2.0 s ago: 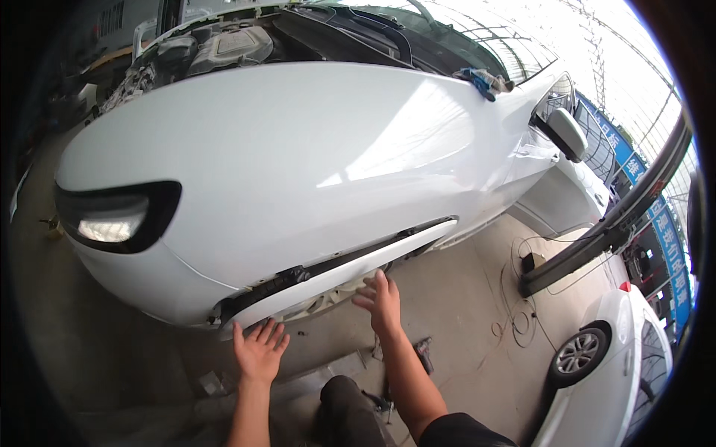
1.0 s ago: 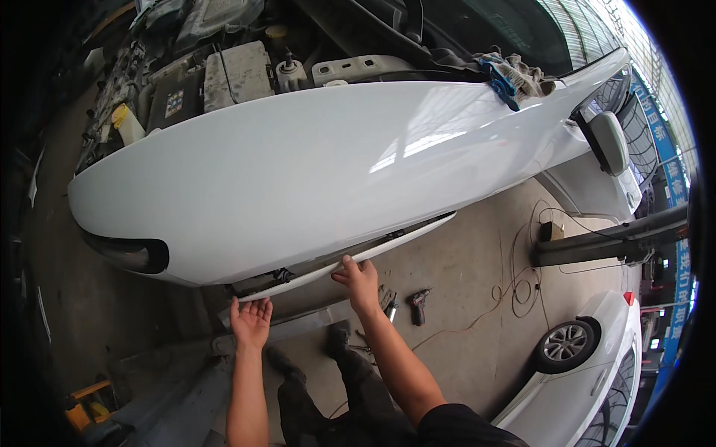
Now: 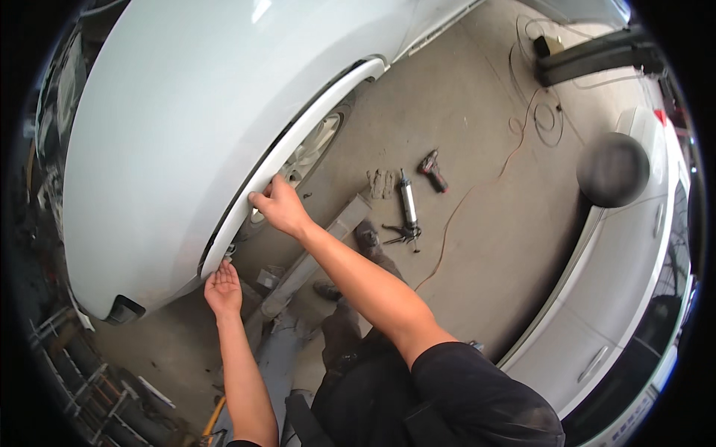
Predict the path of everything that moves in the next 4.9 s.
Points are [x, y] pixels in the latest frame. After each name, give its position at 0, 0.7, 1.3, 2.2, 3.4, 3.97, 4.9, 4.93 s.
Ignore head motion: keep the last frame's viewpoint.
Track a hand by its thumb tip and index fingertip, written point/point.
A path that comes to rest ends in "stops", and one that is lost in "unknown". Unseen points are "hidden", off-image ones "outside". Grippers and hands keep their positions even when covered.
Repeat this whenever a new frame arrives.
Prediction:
white wheel arch trim: [276, 155] [276, 187] [264, 205] [272, 201] [274, 201] [274, 197] [239, 180] [238, 183]
left hand: [214, 273]/[218, 263] [231, 266]/[233, 260] [243, 251]/[242, 244] [235, 254]/[242, 247] [231, 254]/[237, 245] [236, 251]/[239, 245] [230, 252]/[238, 243] [229, 251]/[238, 242]
right hand: [253, 195]/[267, 189] [277, 190]/[281, 189] [275, 190]/[273, 182] [271, 171]/[272, 178] [275, 165]/[281, 170] [281, 160]/[278, 170] [238, 245]/[235, 237] [235, 244]/[233, 237]

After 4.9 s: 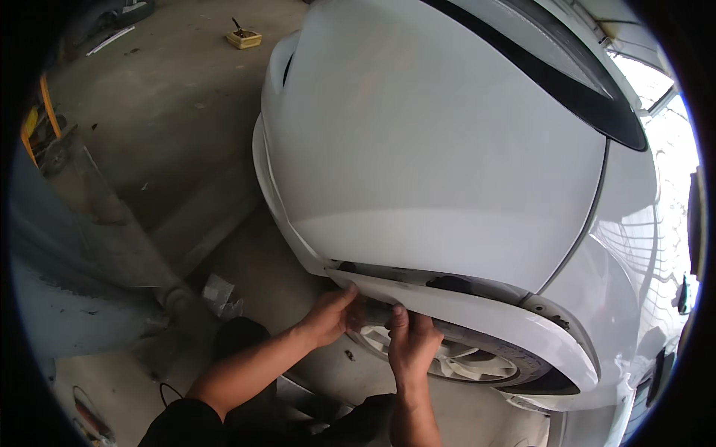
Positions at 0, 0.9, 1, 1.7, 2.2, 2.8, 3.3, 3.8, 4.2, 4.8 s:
white wheel arch trim: [526, 330] [539, 333] [538, 330] [537, 329] [540, 332] [548, 335] [543, 335] [544, 337] [535, 342] [526, 336]
left hand: [348, 283]/[363, 300] [355, 289]/[368, 307] [352, 289]/[364, 305] [358, 296]/[362, 303] [357, 294]/[362, 302] [355, 296]/[362, 303] [353, 288]/[358, 305] [352, 291]/[356, 304] stops
right hand: [396, 312]/[405, 306] [418, 311]/[419, 316] [419, 310]/[418, 316] [417, 303]/[419, 311] [408, 301]/[411, 305] [393, 303]/[394, 308] [396, 302]/[392, 312] [390, 304]/[395, 310] [381, 313]/[397, 308] [381, 316]/[404, 301]

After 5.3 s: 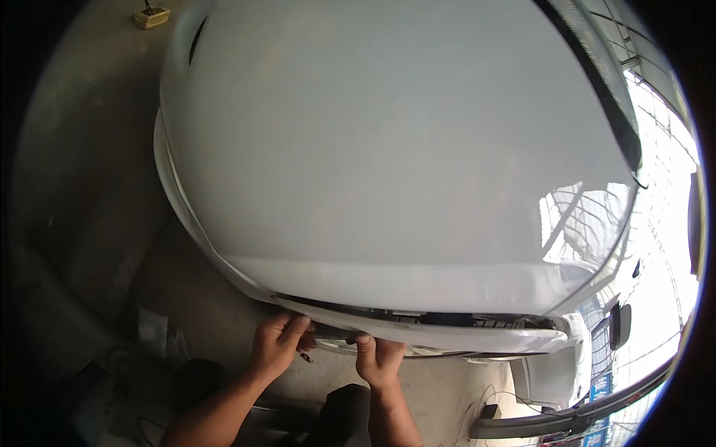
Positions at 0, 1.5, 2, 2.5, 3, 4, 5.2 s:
white wheel arch trim: [528, 340] [502, 301] [524, 306] [531, 301] [535, 300] [523, 308] [462, 204]
left hand: [305, 318]/[310, 328] [333, 315]/[320, 308] [292, 305]/[285, 308] [298, 296]/[288, 295] [276, 297]/[270, 302] [292, 293]/[271, 298] [302, 312]/[280, 301]
right hand: [354, 332]/[351, 327] [382, 369]/[410, 372] [405, 352]/[431, 366] [283, 406]/[293, 403] [280, 333]/[294, 334] [272, 335]/[279, 328] [278, 317]/[294, 296]

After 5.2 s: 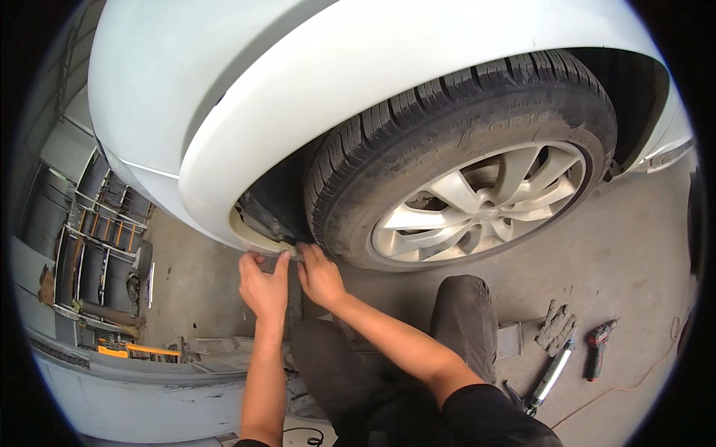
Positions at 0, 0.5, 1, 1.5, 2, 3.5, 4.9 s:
white wheel arch trim: [358, 54] [309, 55] [268, 57] [270, 57] [266, 61] [307, 115] [292, 140]
left hand: [285, 254]/[260, 257] [276, 243]/[258, 254] [275, 243]/[258, 252] [273, 248]/[256, 255] [273, 247]/[257, 255] [301, 245]/[291, 249] [312, 238]/[318, 237]
right hand: [301, 266]/[302, 245] [300, 258]/[296, 239] [299, 258]/[292, 239] [284, 259]/[290, 241] [284, 256]/[291, 240] [251, 277]/[265, 274] [350, 217]/[337, 188]

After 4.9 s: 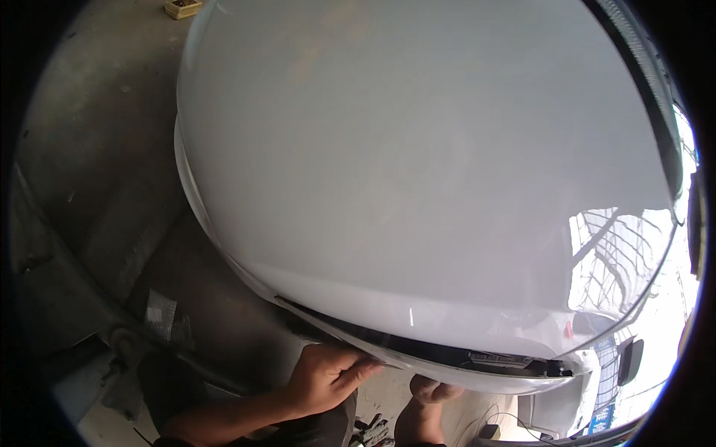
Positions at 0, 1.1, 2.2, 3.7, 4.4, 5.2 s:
white wheel arch trim: [543, 384] [549, 395] [515, 321] [531, 340] [563, 376] [557, 371]
left hand: [379, 366]/[375, 362] [364, 365]/[367, 367] [286, 322]/[280, 313] [398, 359]/[372, 359] [505, 403]/[494, 404] [512, 372]/[491, 379]
right hand: [423, 371]/[447, 352] [425, 386]/[456, 345] [377, 356]/[392, 338] outside/[413, 443] [542, 436]/[536, 432] [558, 424]/[550, 425]

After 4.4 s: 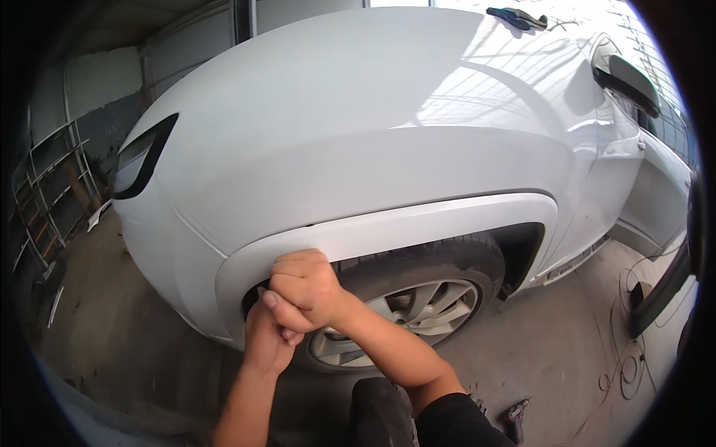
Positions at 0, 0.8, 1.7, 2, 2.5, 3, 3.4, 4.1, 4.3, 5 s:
white wheel arch trim: [358, 235] [382, 233] [439, 218] [469, 213] [486, 209] [484, 210] [475, 211] [439, 219] [392, 207] [333, 244]
left hand: [263, 290]/[283, 297] [259, 273]/[288, 286] [286, 275]/[298, 303] [376, 244]/[370, 266] [377, 239]/[372, 264] [378, 239]/[372, 263] [377, 236]/[370, 261] [342, 215]/[338, 229] [364, 291]/[363, 293] [291, 269]/[285, 272]
right hand: [272, 292]/[293, 294] [312, 276]/[334, 282] [480, 231]/[482, 239] [540, 243]/[532, 252] [556, 221]/[544, 237] [572, 214]/[562, 233] [575, 212]/[565, 228] [556, 202]/[551, 207] [552, 203]/[551, 211] [393, 316]/[408, 310]

